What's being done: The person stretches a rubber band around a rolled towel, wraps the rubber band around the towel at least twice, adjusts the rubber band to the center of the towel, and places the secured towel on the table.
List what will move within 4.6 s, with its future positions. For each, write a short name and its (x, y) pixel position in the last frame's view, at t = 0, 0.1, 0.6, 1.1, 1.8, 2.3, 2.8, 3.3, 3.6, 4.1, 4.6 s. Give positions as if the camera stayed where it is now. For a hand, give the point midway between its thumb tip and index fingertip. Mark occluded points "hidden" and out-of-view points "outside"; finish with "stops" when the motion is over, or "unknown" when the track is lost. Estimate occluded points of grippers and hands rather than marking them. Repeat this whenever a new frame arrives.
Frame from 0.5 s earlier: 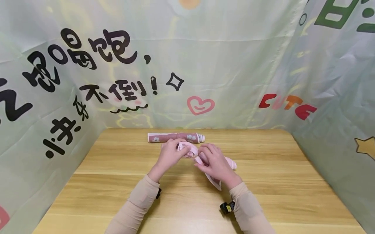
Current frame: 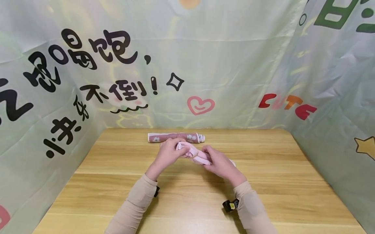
light pink rolled towel: (201, 157) (202, 156) (203, 157) (203, 161) (202, 161) (203, 165) (202, 164) (201, 162) (200, 161) (200, 157) (201, 155)
thin brown rubber band: (196, 154) (197, 155) (198, 155) (197, 157) (193, 156) (193, 163) (194, 165) (197, 162) (198, 160) (199, 157) (200, 155)
left hand: (191, 146) (192, 147) (197, 152) (195, 153) (192, 154) (194, 165) (191, 164) (190, 156) (191, 153) (191, 152) (193, 153)
right hand: (205, 159) (207, 158) (209, 158) (208, 162) (198, 160) (201, 168) (205, 170) (209, 166) (207, 163) (207, 159) (211, 158)

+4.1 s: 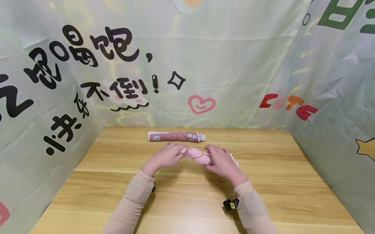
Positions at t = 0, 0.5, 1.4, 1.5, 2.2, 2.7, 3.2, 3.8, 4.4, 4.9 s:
left hand: (191, 151) (194, 152) (192, 151) (192, 152) (194, 156) (193, 156) (192, 156) (194, 155) (198, 152) (200, 154)
right hand: (208, 158) (211, 157) (202, 157) (200, 158) (201, 163) (201, 160) (206, 165) (207, 157) (210, 159) (208, 160)

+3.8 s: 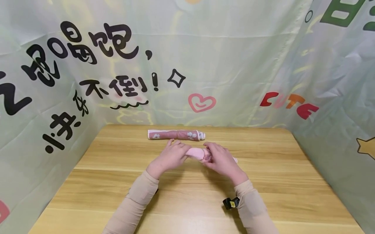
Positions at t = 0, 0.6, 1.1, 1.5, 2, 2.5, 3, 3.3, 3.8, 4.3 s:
thin brown rubber band: (203, 155) (204, 153) (202, 153) (202, 156) (194, 154) (196, 156) (200, 154) (200, 154) (202, 154) (203, 152)
right hand: (207, 155) (210, 158) (208, 159) (207, 163) (200, 159) (201, 163) (203, 161) (203, 156) (208, 155) (210, 155)

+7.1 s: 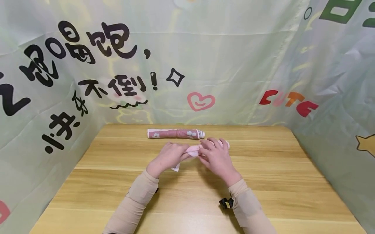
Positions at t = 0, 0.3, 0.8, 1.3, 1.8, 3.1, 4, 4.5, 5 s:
left hand: (193, 155) (192, 153) (193, 155) (194, 150) (197, 145) (187, 151) (192, 154) stops
right hand: (202, 157) (203, 152) (209, 151) (213, 157) (210, 161) (205, 156) (199, 160) (202, 161) (200, 153)

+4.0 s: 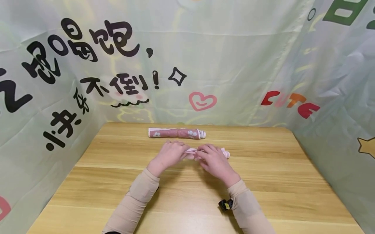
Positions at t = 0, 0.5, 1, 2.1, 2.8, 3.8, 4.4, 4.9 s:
light pink rolled towel: (195, 154) (195, 154) (198, 154) (199, 153) (200, 152) (199, 148) (187, 145) (176, 143)
thin brown rubber band: (195, 154) (199, 154) (203, 155) (204, 153) (203, 152) (201, 148) (188, 145) (176, 143)
left hand: (193, 153) (193, 152) (195, 151) (195, 150) (193, 148) (189, 146) (174, 144) (165, 143)
right hand: (200, 160) (203, 160) (201, 152) (205, 152) (213, 153) (219, 150) (207, 146) (194, 144)

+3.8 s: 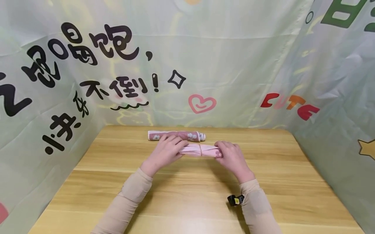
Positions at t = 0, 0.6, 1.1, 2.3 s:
light pink rolled towel: (199, 151) (186, 147) (175, 146) (173, 146)
thin brown rubber band: (200, 150) (187, 147) (176, 146) (173, 146)
left hand: (189, 148) (174, 147) (165, 145) (163, 146)
right hand: (219, 152) (207, 149) (194, 146) (188, 143)

